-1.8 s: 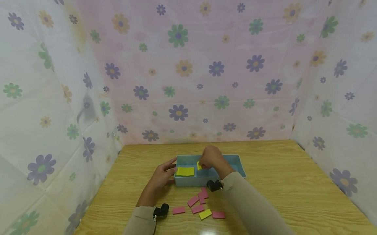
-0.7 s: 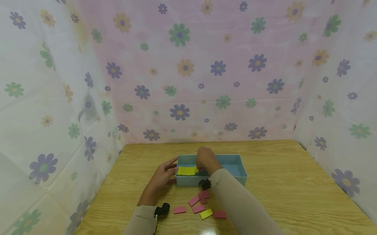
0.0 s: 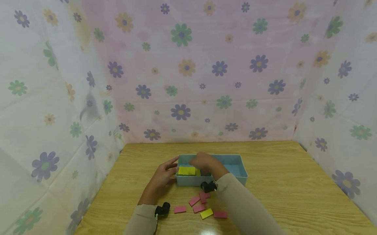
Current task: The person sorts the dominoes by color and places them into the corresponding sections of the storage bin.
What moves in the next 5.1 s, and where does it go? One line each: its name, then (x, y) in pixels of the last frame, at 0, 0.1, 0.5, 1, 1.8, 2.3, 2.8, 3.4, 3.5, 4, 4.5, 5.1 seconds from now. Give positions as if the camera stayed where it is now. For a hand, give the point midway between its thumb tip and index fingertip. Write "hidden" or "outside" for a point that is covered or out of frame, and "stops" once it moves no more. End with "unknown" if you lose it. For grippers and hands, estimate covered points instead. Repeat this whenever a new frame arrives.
right hand: (196, 160) (195, 160) (194, 163) (194, 162) (197, 161) (202, 167) (209, 187) (208, 206) (209, 208) (210, 214) stops

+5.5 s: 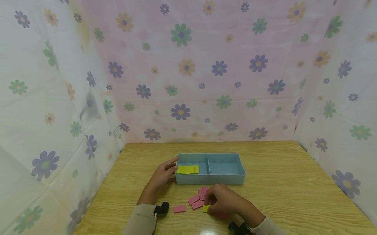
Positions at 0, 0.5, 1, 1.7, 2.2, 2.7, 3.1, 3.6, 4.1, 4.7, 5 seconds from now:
yellow domino: (207, 209) (207, 207) (207, 205) (204, 194) (204, 179) (202, 168) (202, 162) (201, 160) (199, 163) (199, 165) (203, 170)
right hand: (210, 211) (210, 209) (210, 207) (208, 195) (205, 178) (205, 167) (205, 161) (205, 160) (204, 163) stops

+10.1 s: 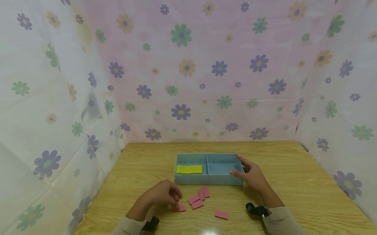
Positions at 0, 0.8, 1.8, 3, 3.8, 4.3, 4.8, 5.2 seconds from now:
pink domino: (180, 209) (182, 204) (185, 198) (201, 178) (212, 168) (222, 162) (228, 162) (230, 162)
left hand: (184, 204) (187, 204) (189, 201) (207, 178) (216, 168) (226, 164) (231, 163) (233, 163)

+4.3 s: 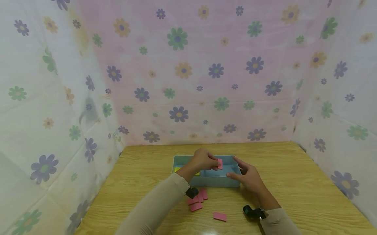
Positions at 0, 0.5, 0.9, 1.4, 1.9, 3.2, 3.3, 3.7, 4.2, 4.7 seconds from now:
pink domino: (220, 164) (225, 164) (228, 163) (230, 164) (230, 169) (233, 171) stops
left hand: (224, 165) (229, 164) (231, 165) (233, 166) (234, 165) (238, 157) (239, 157) (237, 157) (229, 159) (219, 165)

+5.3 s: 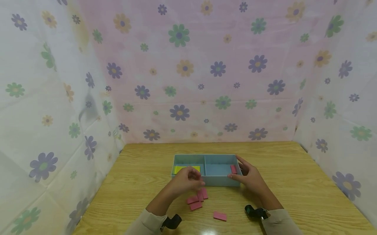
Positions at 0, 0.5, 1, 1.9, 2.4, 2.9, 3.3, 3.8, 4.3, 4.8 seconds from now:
pink domino: (192, 200) (192, 200) (195, 199) (194, 200) (194, 196) (196, 192) (197, 189) (201, 182) (205, 173) (214, 168)
left hand: (206, 181) (196, 192) (197, 200) (198, 201) (198, 199) (200, 192) (202, 188) (205, 178) (210, 170) (218, 166)

